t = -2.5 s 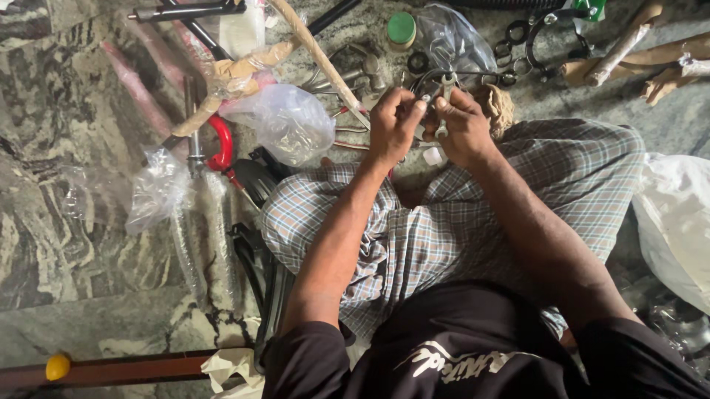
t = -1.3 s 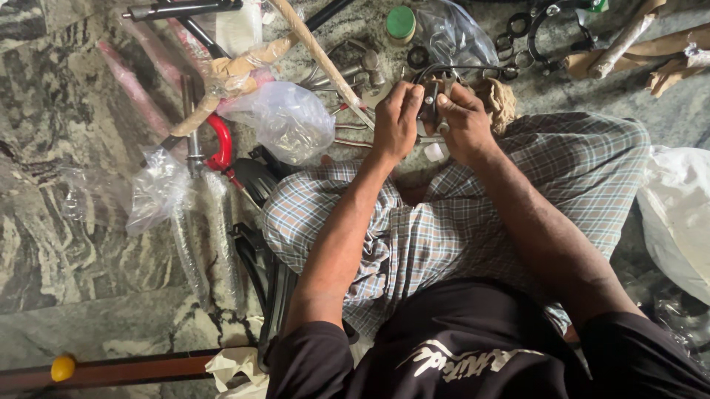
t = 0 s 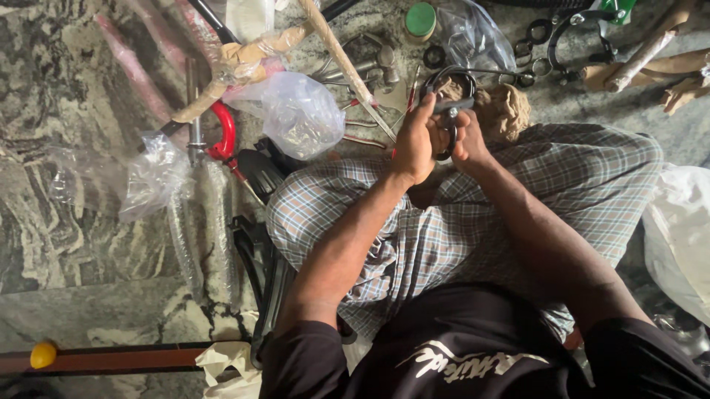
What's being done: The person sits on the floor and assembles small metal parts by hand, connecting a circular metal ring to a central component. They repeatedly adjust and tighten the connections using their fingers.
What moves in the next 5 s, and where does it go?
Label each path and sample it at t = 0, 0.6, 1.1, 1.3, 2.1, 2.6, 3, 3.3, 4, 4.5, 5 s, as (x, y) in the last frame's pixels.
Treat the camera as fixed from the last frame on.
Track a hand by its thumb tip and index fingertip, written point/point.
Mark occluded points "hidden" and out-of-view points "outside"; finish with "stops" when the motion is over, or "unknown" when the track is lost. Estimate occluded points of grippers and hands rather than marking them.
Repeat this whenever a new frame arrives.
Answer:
black metal brake caliper: (446, 120) (425, 104) (423, 102) (423, 107) (424, 103) (420, 106) (424, 111) (426, 104) (417, 105) (426, 101) (427, 101)
small steel wrench: (459, 105) (444, 96) (439, 94) (439, 97) (437, 101) (434, 96) (441, 103) (438, 101) (435, 96) (440, 100) (444, 98)
left hand: (425, 94)/(463, 119) (408, 86)/(432, 114) (401, 83)/(435, 110) (405, 84)/(429, 106) (403, 77)/(427, 114) (400, 80)/(432, 101) (404, 80)/(427, 103) (404, 80)/(433, 115) (399, 79)/(427, 93) (410, 81)/(427, 114) (415, 83)/(430, 94)
right hand: (437, 130)/(434, 122) (466, 111)/(458, 106) (464, 94)/(455, 94) (440, 126)/(441, 123) (462, 103)/(441, 99) (445, 110)/(444, 109) (449, 119)/(454, 115) (449, 106)/(450, 98) (440, 119)/(442, 119) (456, 98)/(455, 95) (452, 108)/(460, 98)

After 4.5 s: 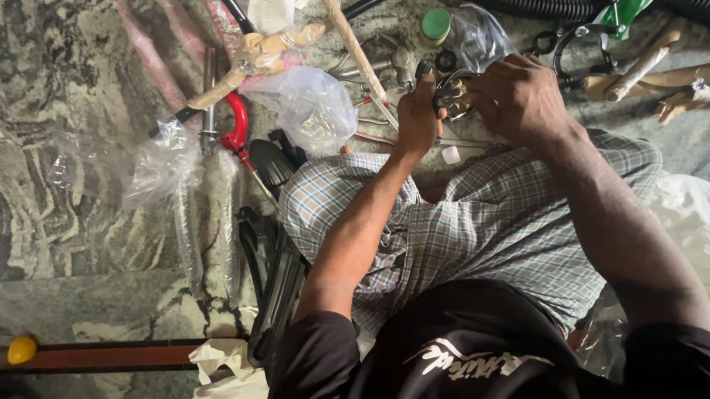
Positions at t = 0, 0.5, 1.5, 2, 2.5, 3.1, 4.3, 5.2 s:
left hand: (427, 77)/(441, 110) (432, 78)/(443, 91) (427, 64)/(452, 95) (434, 77)/(453, 102) (427, 73)/(447, 103) (428, 69)/(456, 103) (435, 75)/(454, 107) (424, 67)/(435, 99)
right hand: (473, 91)/(472, 89) (467, 102)/(476, 92) (473, 91)/(480, 93) (467, 92)/(471, 89) (465, 117)/(469, 109) (479, 95)/(480, 87) (472, 97)/(477, 92) (474, 108)/(473, 109)

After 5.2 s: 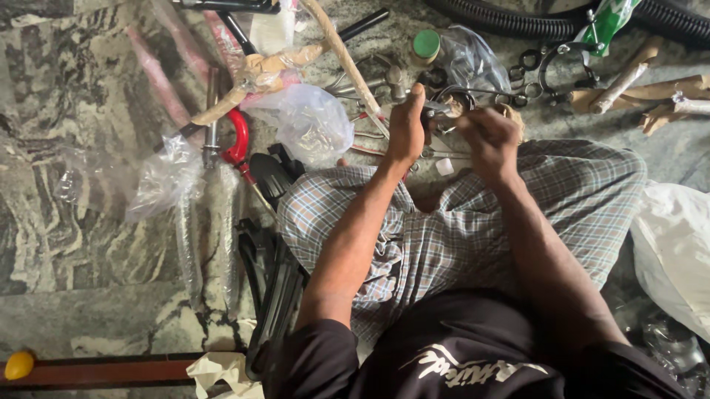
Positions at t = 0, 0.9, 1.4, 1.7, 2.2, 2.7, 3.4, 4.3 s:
black metal brake caliper: (428, 114) (430, 118) (419, 120) (419, 118) (428, 114) (424, 119) (444, 127) (439, 128)
small steel wrench: (446, 111) (446, 115) (431, 117) (432, 115) (438, 112) (433, 118) (477, 118) hidden
left hand: (416, 84)/(427, 114) (421, 86)/(440, 123) (404, 94)/(414, 117) (407, 93)/(412, 118) (418, 94)/(430, 118) (411, 93)/(419, 116) (427, 122)/(443, 113) (424, 121)/(438, 118)
right hand: (464, 122)/(463, 123) (450, 121)/(449, 115) (430, 124)/(440, 121) (431, 124)/(434, 119) (446, 109)/(447, 107) (438, 118)/(443, 117) (481, 136)/(476, 107) (461, 132)/(460, 130)

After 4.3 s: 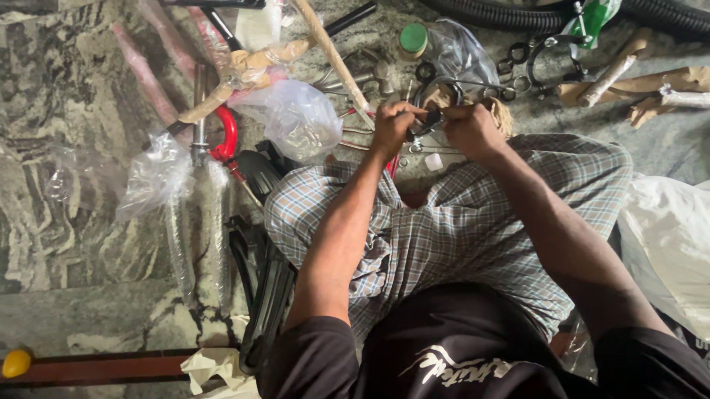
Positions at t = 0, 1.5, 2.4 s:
left hand: (410, 117)/(424, 114) (425, 113)/(426, 112) (430, 110)/(435, 116)

